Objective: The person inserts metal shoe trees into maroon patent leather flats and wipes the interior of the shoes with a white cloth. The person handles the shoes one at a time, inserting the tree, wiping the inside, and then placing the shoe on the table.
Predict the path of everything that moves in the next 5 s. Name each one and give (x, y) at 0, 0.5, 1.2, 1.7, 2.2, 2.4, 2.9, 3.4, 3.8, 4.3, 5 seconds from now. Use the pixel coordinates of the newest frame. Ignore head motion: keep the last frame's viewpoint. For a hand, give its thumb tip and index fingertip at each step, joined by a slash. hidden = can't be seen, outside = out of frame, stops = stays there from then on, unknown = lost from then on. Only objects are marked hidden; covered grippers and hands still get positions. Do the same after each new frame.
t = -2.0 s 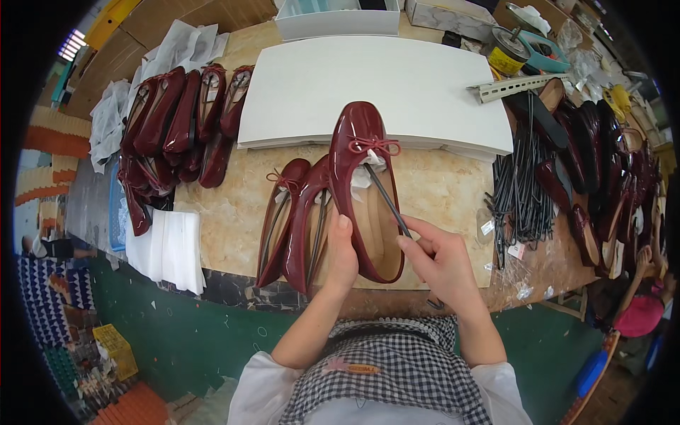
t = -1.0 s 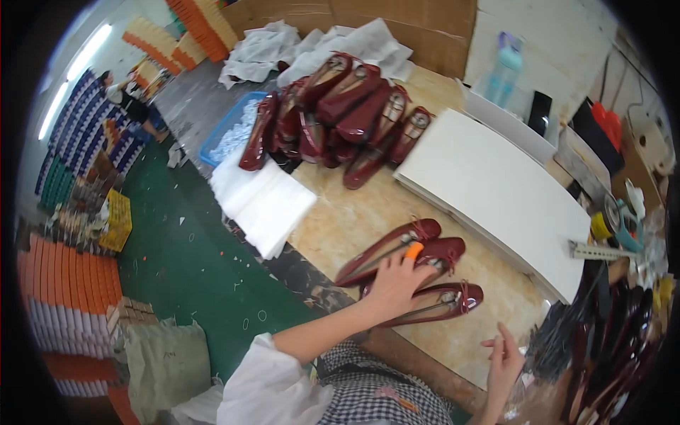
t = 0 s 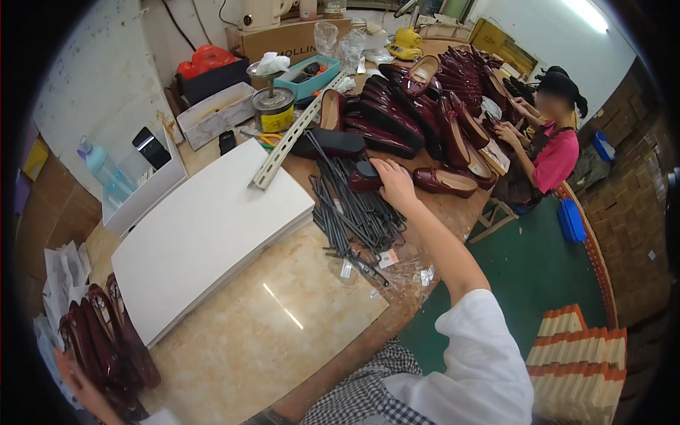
maroon patent flat: (370, 175) (331, 269) (265, 352) (237, 364) stops
maroon patent flat: hidden hidden (442, 191) (362, 297) (249, 345) stops
maroon patent flat: (444, 182) (444, 182) (430, 171) (382, 237) (295, 307) (295, 307) (295, 307) (294, 297) (283, 296) stops
white tissue paper sheet: hidden hidden hidden (186, 244) (181, 250) (298, 323) (318, 280) (285, 299) (274, 288) stops
white tissue paper sheet: hidden hidden hidden hidden hidden (185, 258) (185, 258) (185, 258) (185, 258) (178, 259) (269, 350)
right hand: (374, 179)/(365, 157) (396, 183)/(388, 162) (438, 193)/(441, 176) (399, 269)/(383, 247) (323, 310)/(310, 276) (334, 302)/(321, 294) (327, 289)/(318, 270) (298, 300)/(282, 280) (314, 282)/(302, 258) (318, 300)/(312, 256) (308, 343)/(284, 311)

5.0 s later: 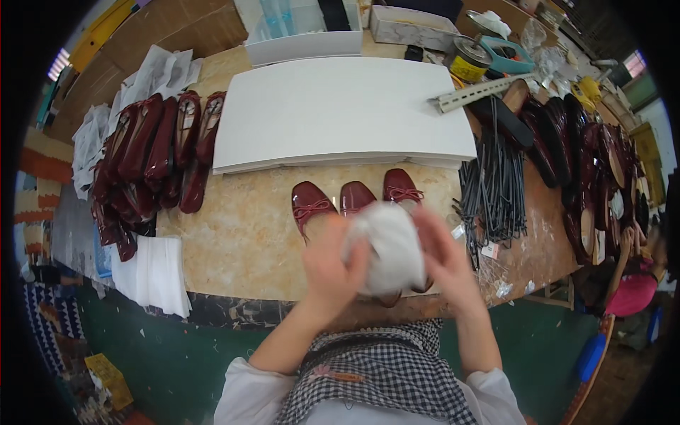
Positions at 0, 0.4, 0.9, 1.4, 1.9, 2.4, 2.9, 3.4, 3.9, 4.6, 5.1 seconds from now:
maroon patent flat: (314, 216) (314, 216) (314, 216) (314, 216) (314, 216) (315, 229) (325, 229) (325, 229) (318, 236) (310, 210) (310, 225)
maroon patent flat: (358, 200) (358, 200) (362, 223) (378, 234) stops
dark shoe tree rod: hidden hidden hidden hidden hidden hidden hidden hidden (493, 182) (339, 213) (329, 206)
white tissue paper sheet: (385, 250) (379, 250) (364, 220) stops
white tissue paper sheet: (344, 112) (344, 112) (344, 112) (334, 111) (343, 243) (315, 218) (314, 217) (314, 217) (314, 217) (308, 186) (305, 192)
left hand: (383, 250)/(383, 230) (409, 295)/(389, 265) (409, 307)/(394, 269) (350, 134)/(343, 120) (321, 229)/(310, 200) (374, 291)/(363, 290) (327, 279)/(327, 259) (273, 261)/(327, 235) (304, 264)/(298, 247) (298, 246)/(301, 214) (301, 266)/(314, 228)
right hand: (404, 271)/(405, 228) (391, 246)/(382, 225) (372, 220)/(373, 187) (423, 244)/(427, 212) (374, 256)/(366, 211) (320, 230)/(319, 225) (323, 213)/(313, 187) (368, 276)/(353, 261) (494, 203)/(498, 204) (363, 256)/(354, 229) (335, 242)/(335, 211)

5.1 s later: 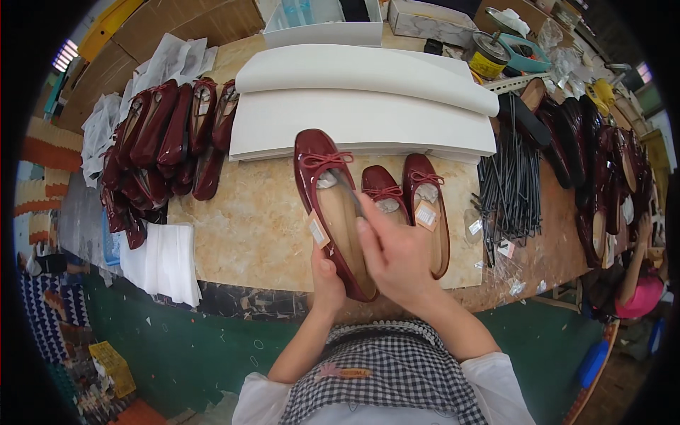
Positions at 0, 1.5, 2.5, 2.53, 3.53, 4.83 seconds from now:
maroon patent flat: (331, 212) (264, 226) (264, 226) (264, 226) (264, 226) hidden
maroon patent flat: (384, 200) (342, 211) (301, 231) (301, 231) (301, 231) hidden
maroon patent flat: (426, 212) (426, 212) (407, 222) (402, 225) (361, 205) hidden
dark shoe tree rod: (350, 194) (255, 232) (255, 232) (255, 232) (255, 232) hidden
dark shoe tree rod: hidden (361, 210) (293, 236) (293, 236) (293, 236) hidden
dark shoe tree rod: hidden hidden (509, 188) (507, 191) (373, 198) hidden
white tissue paper sheet: (426, 193) (426, 193) (410, 194) (406, 196) (366, 180) hidden
white tissue paper sheet: (387, 206) (341, 184) hidden hidden hidden hidden
left hand: (321, 255)/(333, 217) (334, 238)/(345, 213) (390, 227)/(407, 221) (383, 228)/(406, 225) (355, 246)/(366, 214) (106, 137)/(103, 133)
right hand: (358, 230)/(358, 199) (380, 246)/(376, 220) (507, 205)/(510, 205) (508, 208)/(511, 206) (383, 234)/(387, 207) (517, 255)/(517, 246)

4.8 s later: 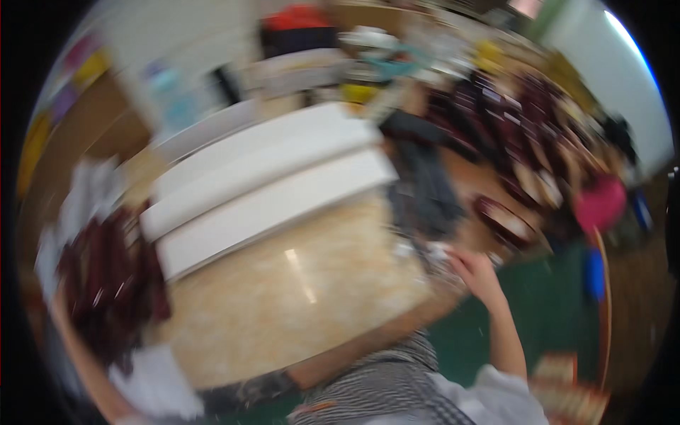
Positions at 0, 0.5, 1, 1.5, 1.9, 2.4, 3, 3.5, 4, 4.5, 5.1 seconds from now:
maroon patent flat: (504, 221) (498, 212) (344, 278) (295, 319) (269, 336) stops
maroon patent flat: hidden (530, 233) (498, 217) (519, 175) (360, 272) (293, 295) stops
maroon patent flat: hidden hidden hidden (548, 166) (390, 227) (327, 283) (327, 283) (360, 279) (359, 275) (339, 294) (339, 294)
white tissue paper sheet: hidden hidden hidden (261, 184) (261, 184) (375, 260) (409, 261) (385, 291) (353, 259) (351, 268) (351, 268)
white tissue paper sheet: hidden hidden hidden hidden hidden (266, 178) (266, 178) (266, 178) (266, 178) (261, 182) (354, 311)
left hand: (61, 276)/(57, 272) (382, 284)/(382, 241) (333, 291)/(319, 270) (287, 322)/(277, 311) (253, 255)/(215, 217) (387, 309)/(387, 297) (390, 280)/(373, 260) (401, 321)/(396, 310) (393, 330)/(388, 306) (259, 191)/(246, 178) (328, 297)/(318, 273)
right hand: (457, 260)/(454, 251) (493, 254)/(500, 235) (514, 217)/(513, 212) (533, 171)/(529, 168) (399, 246)/(390, 234) (383, 269)/(372, 240) (409, 268)/(407, 235) (396, 283)/(382, 264) (357, 255)/(354, 224) (391, 280)/(385, 253) (356, 339)/(339, 286)

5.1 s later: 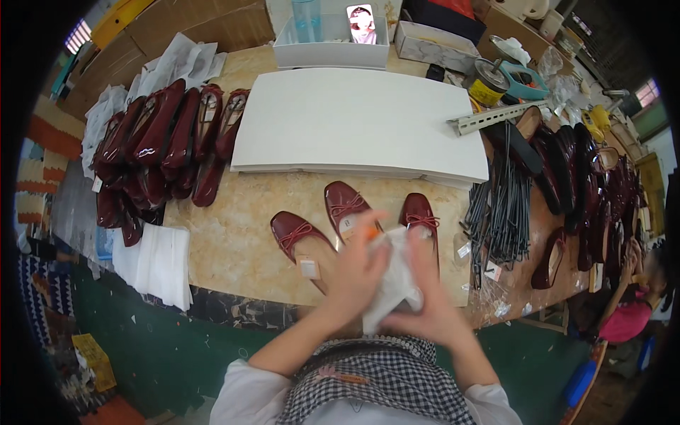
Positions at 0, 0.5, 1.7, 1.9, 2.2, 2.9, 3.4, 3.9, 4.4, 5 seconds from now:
maroon patent flat: (305, 250) (305, 250) (305, 250) (305, 250) (305, 250) (305, 250) (312, 248) (308, 245) (383, 248) (338, 218)
maroon patent flat: (350, 216) (350, 216) (350, 230) (359, 231) (367, 222) stops
maroon patent flat: (421, 228) (421, 228) (421, 228) (421, 228) (417, 255) (422, 242) stops
white tissue paper sheet: (392, 278) (439, 243) (352, 232) (357, 227) (373, 220) stops
white tissue paper sheet: (358, 121) (358, 121) (358, 121) (358, 121) (358, 121) (379, 280) (319, 260) (302, 238) (399, 224) (342, 190)
left hand: (390, 248)/(393, 220) (404, 281)/(379, 238) (388, 301)/(383, 276) (390, 298)/(382, 271) (386, 161)/(370, 135) (348, 258)/(347, 243) (379, 314)/(354, 285) (365, 316)/(349, 288) (349, 256)/(385, 254) (299, 235)/(328, 214)
right hand: (389, 304)/(404, 243) (444, 237)/(441, 223) (357, 245)/(350, 222) (362, 220)/(365, 189) (407, 234)/(411, 200) (401, 265)/(397, 228) (332, 257)/(325, 249) (311, 230)/(303, 205) (489, 207)/(496, 204) (388, 264)/(380, 238)

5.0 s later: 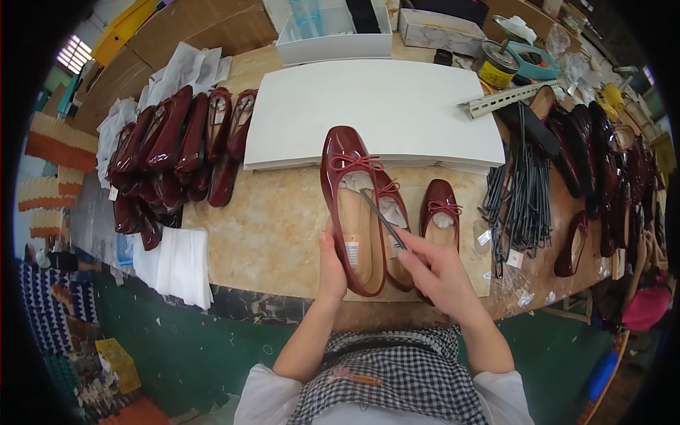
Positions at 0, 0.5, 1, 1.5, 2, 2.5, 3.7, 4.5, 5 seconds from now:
maroon patent flat: (353, 210) (349, 222) (277, 243) (277, 243) (277, 243) (277, 243) (277, 243) hidden hidden
maroon patent flat: (394, 228) (394, 228) (394, 228) (362, 210) (350, 220) (336, 233) (318, 237) hidden hidden
maroon patent flat: (439, 223) (439, 223) (439, 223) (439, 223) (439, 223) (439, 223) (372, 223) hidden hidden
dark shoe tree rod: (384, 220) (354, 209) (271, 248) (271, 248) (271, 248) (271, 248) (271, 248) hidden hidden
dark shoe tree rod: hidden hidden hidden (404, 204) (363, 201) (337, 241) (315, 239) hidden hidden
white tissue paper sheet: (442, 220) (442, 220) (442, 220) (442, 220) (442, 220) (442, 220) (373, 194) hidden hidden
white tissue paper sheet: (391, 209) (391, 209) (391, 209) (362, 190) (352, 194) hidden hidden hidden hidden
left hand: (313, 229)/(342, 207) (332, 261)/(350, 224) (342, 252)/(326, 226) (340, 231)/(361, 220) (340, 254)/(353, 218) (335, 254)/(324, 228) (363, 262)/(365, 217) (222, 130)/(217, 117) (301, 119)/(307, 94)
right hand: (403, 255)/(394, 228) (363, 235)/(363, 210) (504, 191)/(508, 201) (426, 251)/(423, 225) (377, 236)/(377, 212) (475, 212)/(471, 206) (390, 238)/(392, 217) (457, 255)/(452, 237) (569, 260)/(569, 258)

